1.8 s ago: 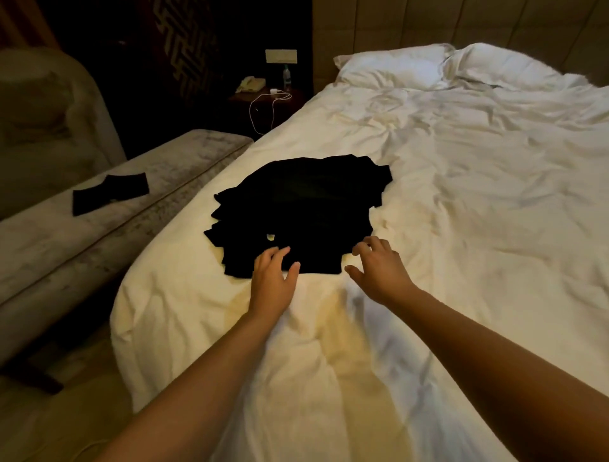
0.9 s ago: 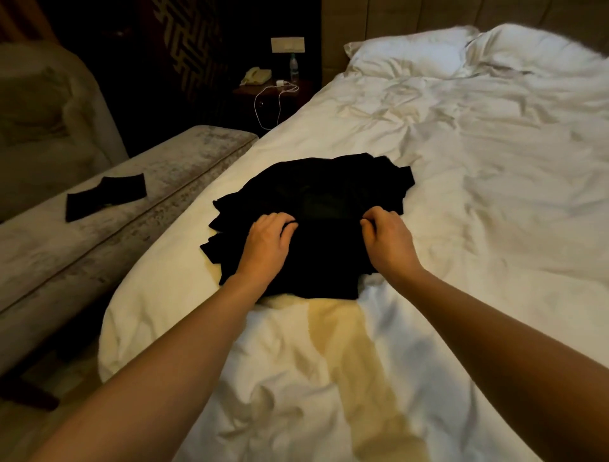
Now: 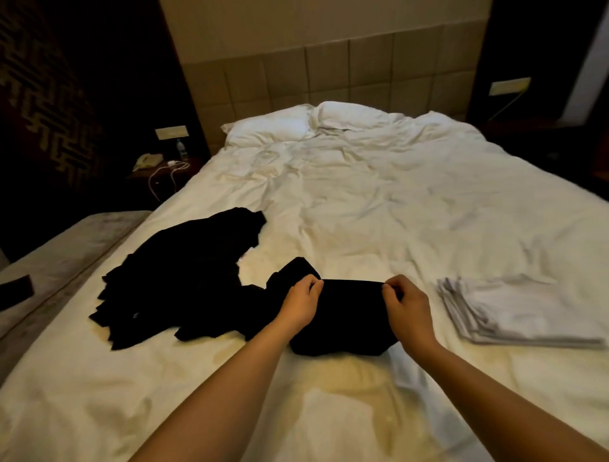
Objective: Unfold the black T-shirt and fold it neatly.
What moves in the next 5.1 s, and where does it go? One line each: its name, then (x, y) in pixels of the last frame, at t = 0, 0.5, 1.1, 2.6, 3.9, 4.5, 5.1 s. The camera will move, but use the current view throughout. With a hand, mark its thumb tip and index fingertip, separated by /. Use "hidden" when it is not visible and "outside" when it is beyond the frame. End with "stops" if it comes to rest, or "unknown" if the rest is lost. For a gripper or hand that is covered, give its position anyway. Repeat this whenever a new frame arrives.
black T-shirt with tulip print: (319, 316) (320, 319) (314, 320) (328, 335) (341, 323) (336, 341) (335, 342)
left hand: (320, 281)/(321, 295) (398, 342)/(383, 342) (345, 309)/(351, 321) (314, 349)/(315, 341) (320, 282)/(319, 294) (324, 281)/(325, 289) (358, 334)/(349, 308)
right hand: (387, 287)/(383, 295) (400, 306)/(394, 310) (377, 324)/(376, 323) (359, 274)/(356, 279) (394, 275)/(389, 279) (355, 279)/(346, 285) (367, 312)/(369, 323)

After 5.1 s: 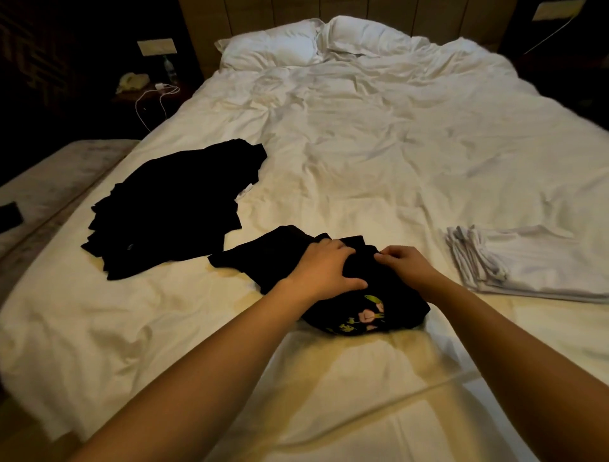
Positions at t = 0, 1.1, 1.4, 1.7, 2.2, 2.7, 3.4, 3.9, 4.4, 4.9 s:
black T-shirt with tulip print: (338, 284) (299, 261) (277, 271) (286, 264) (282, 258) (282, 271) (291, 289) (336, 279) (339, 286) (350, 286)
left hand: (364, 277)/(355, 251) (292, 189)/(296, 211) (234, 202)/(221, 227) (226, 217)/(216, 240) (288, 171)/(296, 173) (259, 219)/(256, 233) (272, 229)/(271, 240) (306, 274)/(301, 277) (324, 219)/(334, 223) (326, 293)/(322, 287)
right hand: (374, 256)/(375, 268) (307, 191)/(311, 215) (321, 268)/(327, 273) (321, 211)/(326, 232) (285, 154)/(291, 178) (334, 215)/(333, 220) (255, 252)/(259, 235) (385, 214)/(383, 226) (329, 233)/(328, 219) (424, 236)/(420, 237)

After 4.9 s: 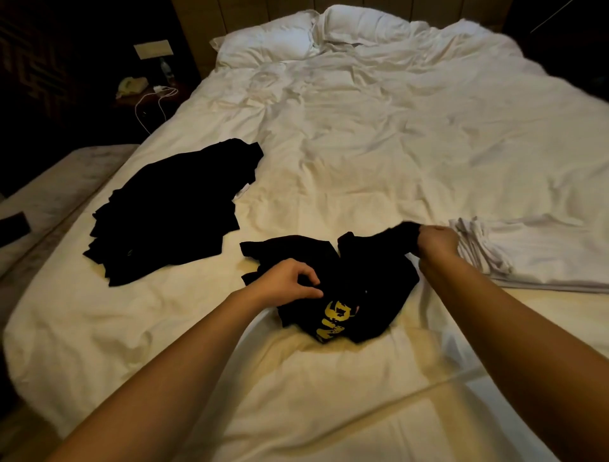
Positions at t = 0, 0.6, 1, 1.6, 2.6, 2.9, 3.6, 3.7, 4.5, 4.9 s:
black T-shirt with tulip print: (347, 284) (338, 272) (338, 277) (334, 268) (331, 259) (330, 255) (338, 264) (334, 259) (338, 113) outside
left hand: (323, 293)/(319, 286) (318, 239)/(318, 228) (324, 204)/(330, 207) (284, 193)/(283, 203) (224, 139)/(234, 146) (227, 143)/(233, 153) (259, 196)/(268, 198) (256, 186)/(266, 190) outside outside
right hand: (423, 230)/(419, 231) (343, 209)/(344, 219) (347, 190)/(340, 194) (386, 144)/(385, 152) (451, 125)/(448, 147) (441, 130)/(434, 156) (423, 194)/(421, 198) (421, 197)/(414, 202) outside unknown

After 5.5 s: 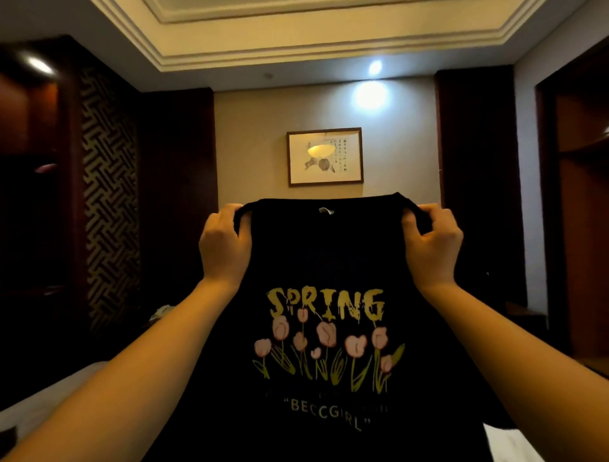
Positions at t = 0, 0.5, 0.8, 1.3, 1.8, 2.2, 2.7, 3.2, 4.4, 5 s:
black T-shirt with tulip print: (328, 352) outside outside outside outside outside outside outside outside outside
left hand: (245, 211)/(241, 211) (257, 339)/(257, 341) (264, 367)/(263, 372) (280, 381)/(277, 386) (287, 420)/(283, 429) (289, 431)/(283, 427) (351, 453)/(351, 449) outside (413, 461)/(416, 460) (437, 434)/(436, 439)
right hand: (408, 210)/(413, 214) (390, 351)/(394, 354) (386, 375)/(389, 382) (375, 386)/(379, 395) (367, 416)/(375, 429) (367, 428)/(377, 425) outside/(396, 447) outside (437, 454)/(439, 461) outside

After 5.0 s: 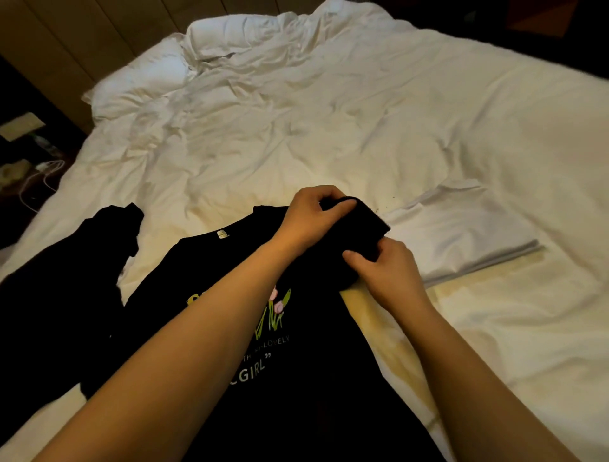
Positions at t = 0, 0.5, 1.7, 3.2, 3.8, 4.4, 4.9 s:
left hand: (349, 200)/(348, 206) (356, 167)/(353, 181) (275, 189)/(283, 206) (275, 261)/(265, 245) (263, 279)/(249, 260) (127, 355)/(132, 344) (100, 383)/(105, 380)
right hand: (348, 248)/(354, 249) (394, 214)/(393, 225) (297, 253)/(304, 248) (288, 258)/(289, 231) (284, 264)/(291, 233) (161, 320)/(173, 289) (97, 355)/(98, 328)

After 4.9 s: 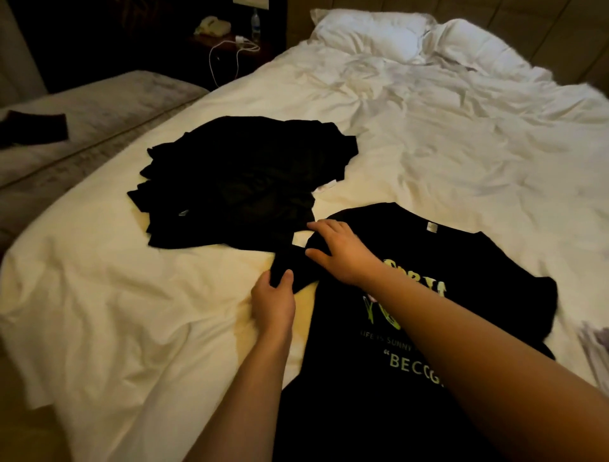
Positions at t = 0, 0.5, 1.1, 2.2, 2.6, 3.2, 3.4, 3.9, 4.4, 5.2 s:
black T-shirt with tulip print: (414, 343) (421, 346) (421, 342) (420, 348) (416, 352) (420, 348) (415, 347) (401, 347) (398, 357) (398, 357)
left hand: (286, 268)/(283, 268) (282, 258)/(277, 242) (267, 248)/(274, 255) (229, 202)/(228, 213) (230, 207)/(224, 226) (307, 159)/(297, 180) (378, 171)/(369, 183) (345, 224)/(320, 230) (347, 232)/(329, 219) (381, 327)/(370, 294)
right hand: (307, 248)/(310, 224) (301, 251)/(289, 250) (290, 188)/(284, 185) (295, 257)/(309, 236) (257, 282)/(253, 265) (311, 242)/(322, 256) (360, 258)/(359, 266) (416, 270)/(418, 290) (422, 268)/(434, 266) (412, 370)/(420, 334)

